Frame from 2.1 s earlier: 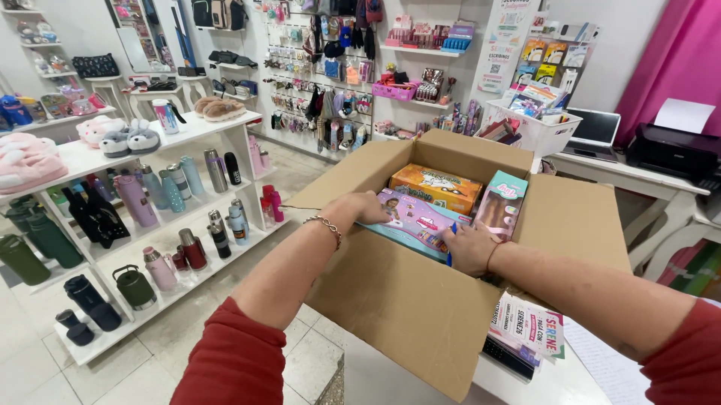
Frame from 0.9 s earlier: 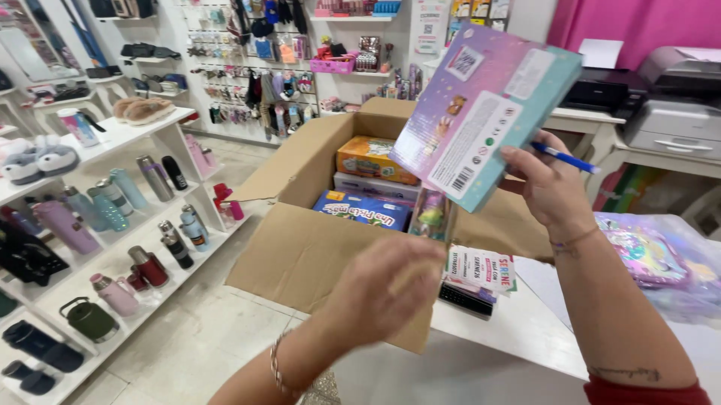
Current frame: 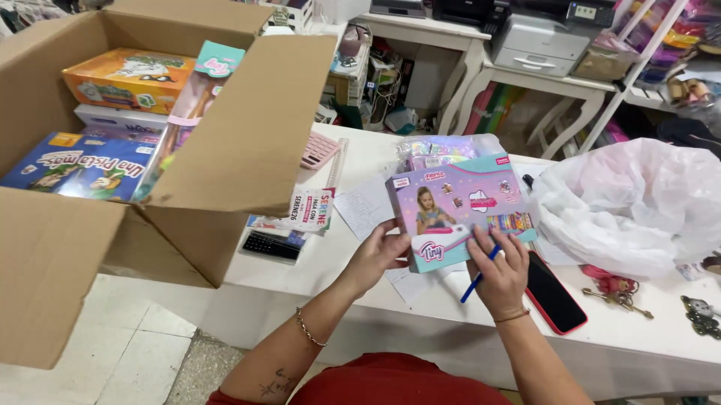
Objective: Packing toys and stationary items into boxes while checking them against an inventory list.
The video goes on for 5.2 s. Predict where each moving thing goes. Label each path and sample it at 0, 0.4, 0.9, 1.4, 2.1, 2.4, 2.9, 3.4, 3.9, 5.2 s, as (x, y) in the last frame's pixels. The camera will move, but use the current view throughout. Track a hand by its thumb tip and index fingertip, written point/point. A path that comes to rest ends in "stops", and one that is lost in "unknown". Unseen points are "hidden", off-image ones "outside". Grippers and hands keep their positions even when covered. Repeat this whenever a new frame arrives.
pink and teal Tiny toy box: (460, 211) (460, 180) (466, 182) stops
blue pen: (481, 273) (493, 256) (488, 281) (439, 282) (431, 289) (431, 290) (432, 289) stops
left hand: (402, 236)/(407, 224) (428, 204)/(418, 194) (411, 219)/(402, 212) (390, 279)/(385, 265) (398, 287)/(386, 264) stops
right hand: (471, 251)/(470, 241) (474, 249)/(491, 228) (472, 265)/(455, 262) (417, 294)/(416, 295) (409, 299)/(410, 296) (409, 300)/(410, 298) (411, 298)/(411, 296) stops

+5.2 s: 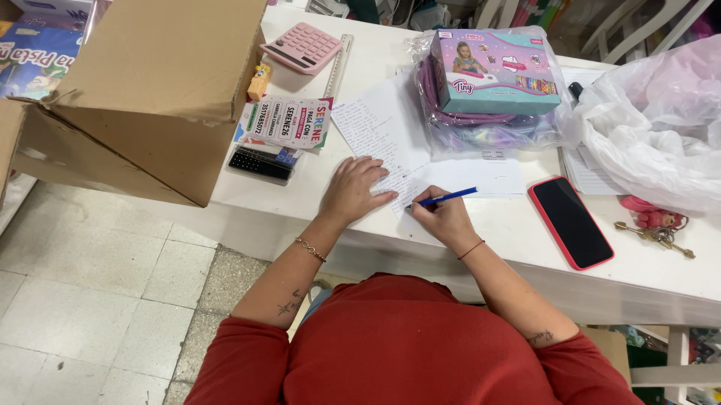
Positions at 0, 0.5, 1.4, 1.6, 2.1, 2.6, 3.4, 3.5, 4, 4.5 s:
blue pen: (442, 198) (445, 197) (449, 195) (449, 194) (448, 196) (450, 195) (455, 191) stops
right hand: (414, 207)/(417, 206) (418, 206)/(421, 206) (421, 202)/(424, 203) (421, 202)/(424, 202) (420, 201)/(424, 203) (422, 200)/(426, 202) (426, 198)/(430, 198) stops

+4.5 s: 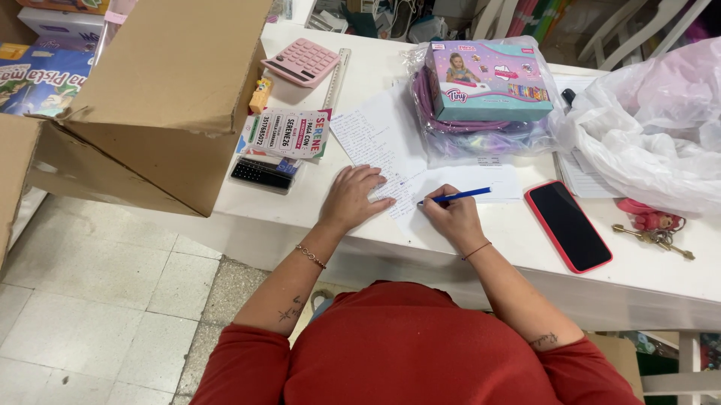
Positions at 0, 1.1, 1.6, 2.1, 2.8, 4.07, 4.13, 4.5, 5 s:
blue pen: (454, 197) (380, 172) (355, 161) stops
blue Una Pista más game box: (43, 81) (43, 81) (43, 81) (43, 81) (47, 70) outside outside outside outside
left hand: (393, 202)/(383, 182) (326, 267)/(319, 251) outside outside (9, 70)/(19, 4) outside outside outside unknown
right hand: (426, 202)/(429, 203) (367, 159)/(388, 164) outside (39, 17)/outside (61, 47)/(123, 43) outside outside outside outside

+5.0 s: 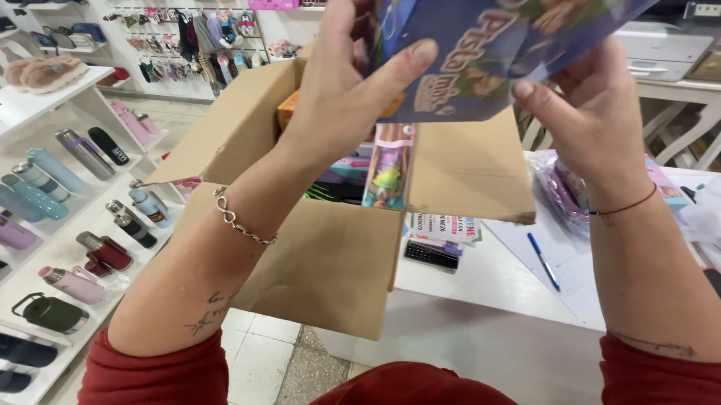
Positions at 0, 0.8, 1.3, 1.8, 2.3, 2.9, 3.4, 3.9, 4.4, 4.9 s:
blue pen: (543, 261) (563, 283) (576, 296) (634, 277) (630, 309) (629, 311) (632, 312) (629, 312) (636, 308) (636, 308)
blue Una Pista más game box: (490, 51) (654, 252) (512, 254) (502, 245) stops
left hand: (425, 51)/outside (617, 283)/(590, 269) (499, 286)/(485, 281) (500, 288)/(491, 288) (570, 349)/(563, 302) stops
right hand: (520, 84)/(571, 8) outside/(718, 227) (561, 289)/(571, 290) (599, 293)/(599, 292) (585, 316)/(583, 314) (585, 319)/(583, 317) (588, 316)/(585, 314) stops

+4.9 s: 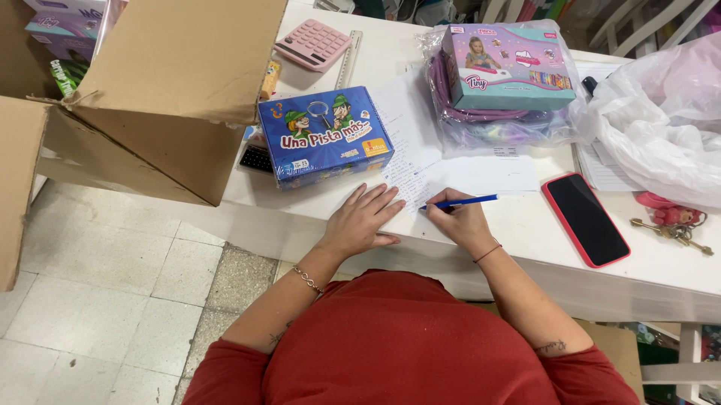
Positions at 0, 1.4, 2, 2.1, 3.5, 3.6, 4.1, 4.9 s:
blue pen: (458, 202) (463, 201) (465, 201) (466, 199) (472, 196) stops
right hand: (429, 208)/(430, 207) (434, 205)/(436, 204) (436, 204)/(437, 203) (436, 204)/(437, 204) (443, 200)/(444, 201) (443, 200)/(445, 201) (450, 196)/(450, 196) (448, 195)/(450, 197)

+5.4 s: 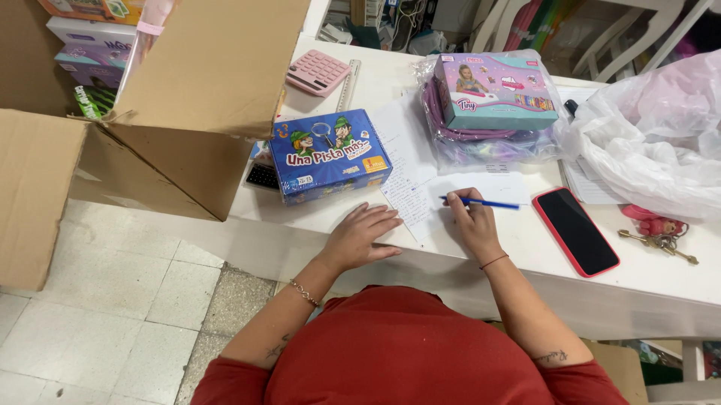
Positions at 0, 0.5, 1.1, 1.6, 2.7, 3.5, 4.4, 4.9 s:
blue pen: (480, 202) (463, 204) (445, 205) (445, 205) hidden hidden hidden hidden
blue Una Pista más game box: (330, 154) (323, 156) (347, 184) outside outside outside outside outside
left hand: (395, 256)/(398, 222) (280, 194)/(255, 178) (282, 235)/(265, 196) (353, 353)/(368, 334) outside outside outside outside
right hand: (452, 199)/(451, 206) (401, 178)/(410, 176) (400, 234)/(405, 213) outside outside outside outside outside

